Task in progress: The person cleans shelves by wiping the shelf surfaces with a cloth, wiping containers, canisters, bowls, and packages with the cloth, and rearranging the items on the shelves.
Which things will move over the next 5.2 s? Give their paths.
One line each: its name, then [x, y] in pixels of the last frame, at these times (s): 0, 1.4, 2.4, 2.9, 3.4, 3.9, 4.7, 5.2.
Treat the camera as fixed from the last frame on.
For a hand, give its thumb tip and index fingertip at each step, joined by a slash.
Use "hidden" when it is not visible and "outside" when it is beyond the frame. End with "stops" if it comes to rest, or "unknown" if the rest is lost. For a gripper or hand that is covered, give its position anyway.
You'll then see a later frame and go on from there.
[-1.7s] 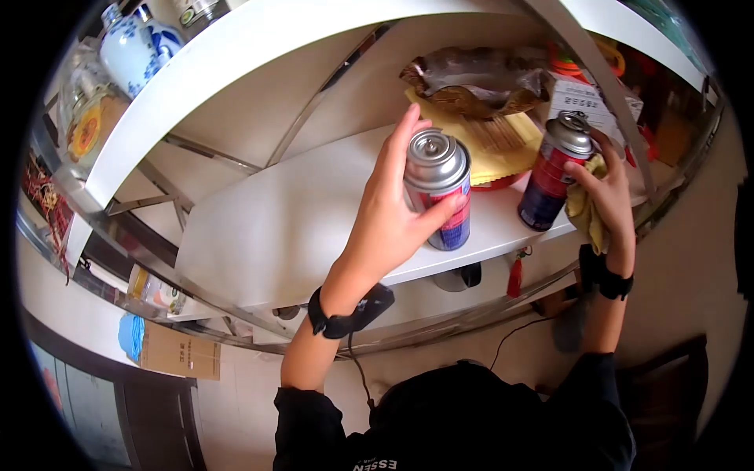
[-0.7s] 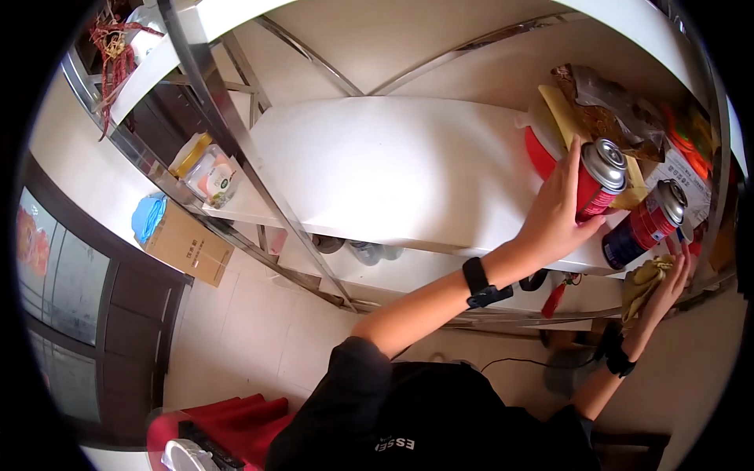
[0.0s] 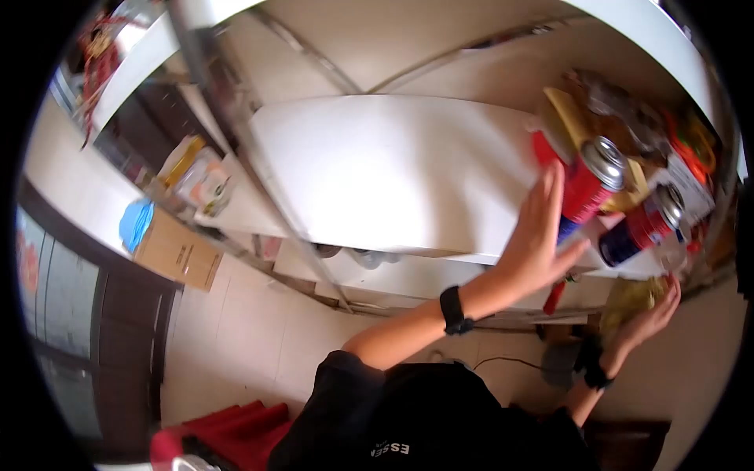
yellow cloth: [628, 304] [267, 191] [297, 152] [318, 129] [260, 131] [336, 133] [271, 127] [251, 155]
left hand: [583, 241]/[558, 164] [246, 215]/[244, 190] [224, 222]/[223, 201] [158, 200]/[150, 193] [165, 194]/[176, 191] stops
right hand: [671, 288]/[670, 273] [233, 196]/[248, 180] [295, 162]/[306, 137] [312, 117]/[317, 110] [253, 127]/[261, 120] [330, 119]/[338, 107] [266, 127]/[261, 114] [238, 171]/[221, 167]

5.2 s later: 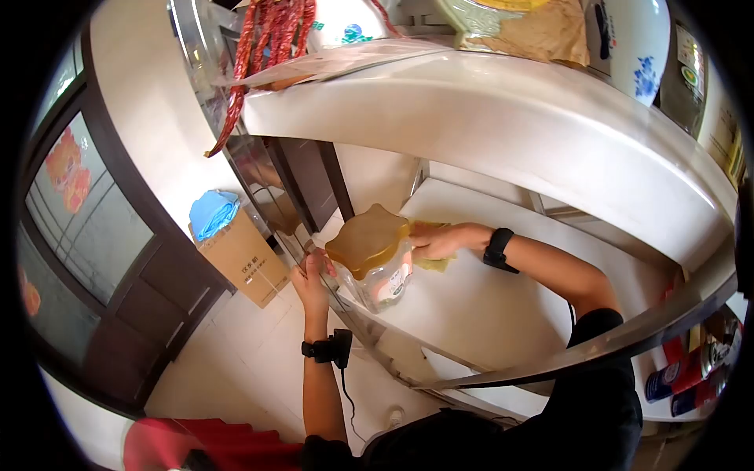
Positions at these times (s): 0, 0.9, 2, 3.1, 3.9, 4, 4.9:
yellow cloth: [431, 245] [486, 250] [421, 247] [617, 299] outside outside outside
clear jar with gold lid: [372, 257] [372, 257] [221, 372] [396, 339] outside outside outside
left hand: [307, 253]/[324, 254] [313, 253]/[324, 250] [228, 389]/[165, 388] [386, 371]/[335, 313] outside outside outside
right hand: [411, 259]/[385, 242] [476, 252]/[473, 228] [405, 247]/[403, 225] [622, 308]/[629, 282] outside outside outside

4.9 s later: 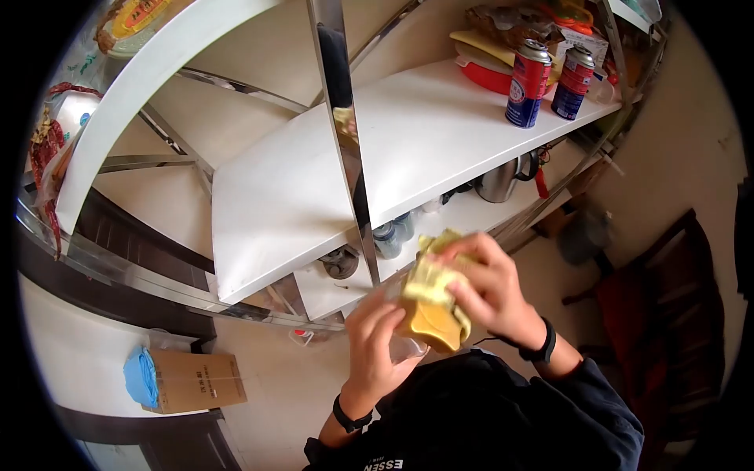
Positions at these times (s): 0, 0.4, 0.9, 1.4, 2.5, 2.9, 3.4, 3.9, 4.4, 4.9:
yellow cloth: [434, 277] [463, 325] [480, 301] [489, 275] [493, 317] [467, 329] [454, 325] [496, 355] [494, 304] [498, 311]
clear jar with gold lid: [424, 318] [411, 291] [405, 268] [429, 304] [433, 321] [424, 295] [422, 286] [440, 359] [437, 386] [437, 399]
left hand: [432, 336]/[397, 300] [417, 320]/[339, 265] [415, 295]/[356, 241] [419, 302]/[393, 247] [427, 341]/[406, 266] [427, 323]/[396, 265] [431, 312]/[387, 270] [423, 376]/[425, 297] [428, 386]/[438, 333] [431, 403]/[425, 342]
right hand: [444, 284]/[434, 266] [480, 321]/[455, 274] [457, 293]/[448, 270] [481, 245]/[439, 233] [476, 324]/[454, 253] [445, 322]/[456, 269] [432, 310]/[463, 275] [481, 378]/[442, 307] [483, 391]/[432, 354] [489, 393]/[439, 366]

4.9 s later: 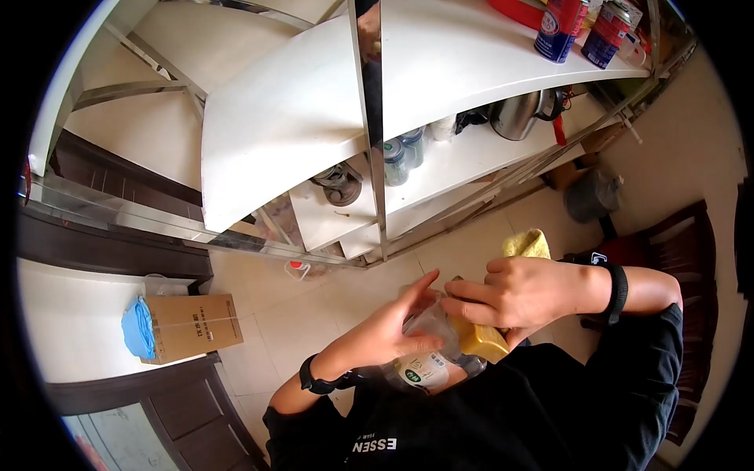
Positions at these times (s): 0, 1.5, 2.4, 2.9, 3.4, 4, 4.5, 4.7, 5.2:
yellow cloth: [525, 245] [490, 303] [488, 321] [503, 335] [495, 345] [510, 248] [521, 207] [526, 222] [464, 207]
clear jar with gold lid: [445, 345] [425, 265] [437, 284] [450, 301] [448, 306] [436, 299] [433, 280] [426, 264] [426, 278]
left hand: [443, 349]/[437, 275] [412, 299]/[405, 255] [431, 312]/[421, 265] [447, 327]/[441, 286] [440, 330]/[440, 290] [427, 319]/[432, 269] [422, 310]/[413, 246] [422, 301]/[397, 239] [448, 292]/[430, 243]
right hand: [507, 342]/[455, 304] [464, 297]/[464, 217] [464, 314]/[464, 246] [467, 333]/[471, 275] [465, 336]/[467, 282] [468, 315]/[442, 266] [474, 297]/[435, 222] [524, 226]/[528, 120] [421, 265]/[417, 244]

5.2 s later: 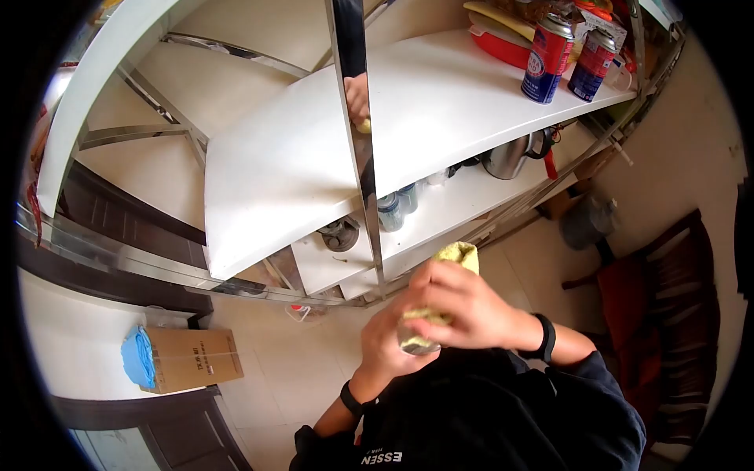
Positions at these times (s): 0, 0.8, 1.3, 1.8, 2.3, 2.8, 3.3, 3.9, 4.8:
yellow cloth: [450, 271] [467, 289] [504, 329] [491, 338] [465, 324] [470, 332] [468, 335] [455, 301] [440, 331]
clear jar with gold lid: [418, 330] [419, 311] [407, 312] [420, 334] [395, 296] [407, 300] [406, 307] [195, 242] [209, 115]
left hand: [440, 341]/[421, 299] [436, 339]/[407, 296] [417, 352]/[392, 301] [407, 376]/[402, 300] [402, 319]/[345, 292] [396, 323]/[379, 280] [386, 338]/[371, 288] [191, 274]/[169, 262] [197, 127]/[192, 113]
right hand: [412, 323]/[408, 305] [437, 318]/[441, 302] [474, 355]/[455, 248] [462, 360]/[440, 292] [442, 329]/[443, 252] [435, 309]/[427, 244] [438, 313]/[408, 257] [449, 249]/[435, 238] [436, 289]/[433, 277]

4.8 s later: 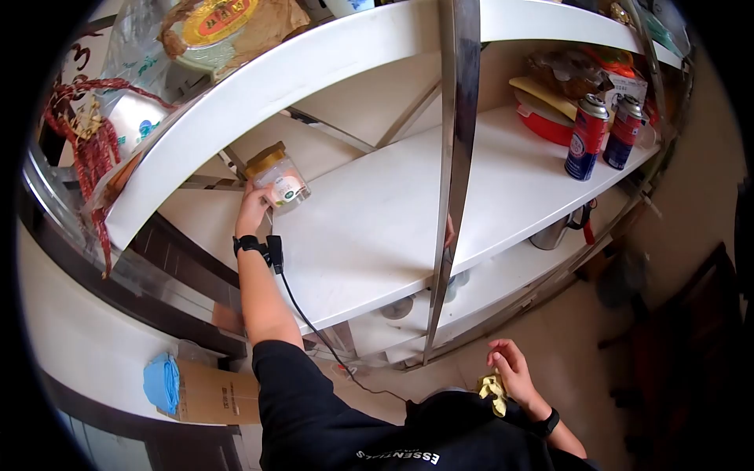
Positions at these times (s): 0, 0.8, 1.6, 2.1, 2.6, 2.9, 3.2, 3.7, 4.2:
red and blue gas canister: [586, 139] [586, 139] [548, 133] [344, 145] [315, 175] [317, 181] [313, 180] [305, 177] [305, 177]
red and blue gas canister: [622, 133] [622, 133] [622, 133] [622, 133] [622, 133] [622, 133] [622, 133] [622, 133] [606, 122]
yellow cloth: [492, 392] [557, 286] [579, 167] [378, 152] [342, 160] [355, 163] [355, 162] [356, 158] [608, 144]
clear jar with gold lid: [278, 178] [270, 183] [266, 178] [266, 178] [266, 178] [284, 195] [280, 201] [274, 209] [261, 216]
left hand: [268, 189]/[262, 173] [247, 185]/[260, 181] [324, 166]/[321, 144] [345, 191]/[325, 164] [299, 193]/[293, 178] [266, 170]/[259, 159] [258, 178]/[253, 170] [245, 179]/[241, 170] [244, 177]/[243, 171]
right hand: [491, 356]/[489, 346] [569, 251]/[573, 233] [558, 142]/[549, 103] [345, 147]/[339, 111] [323, 147]/[322, 140] [327, 145]/[324, 137] [332, 146]/[328, 136] [328, 145]/[318, 131] [606, 111]/[624, 96]

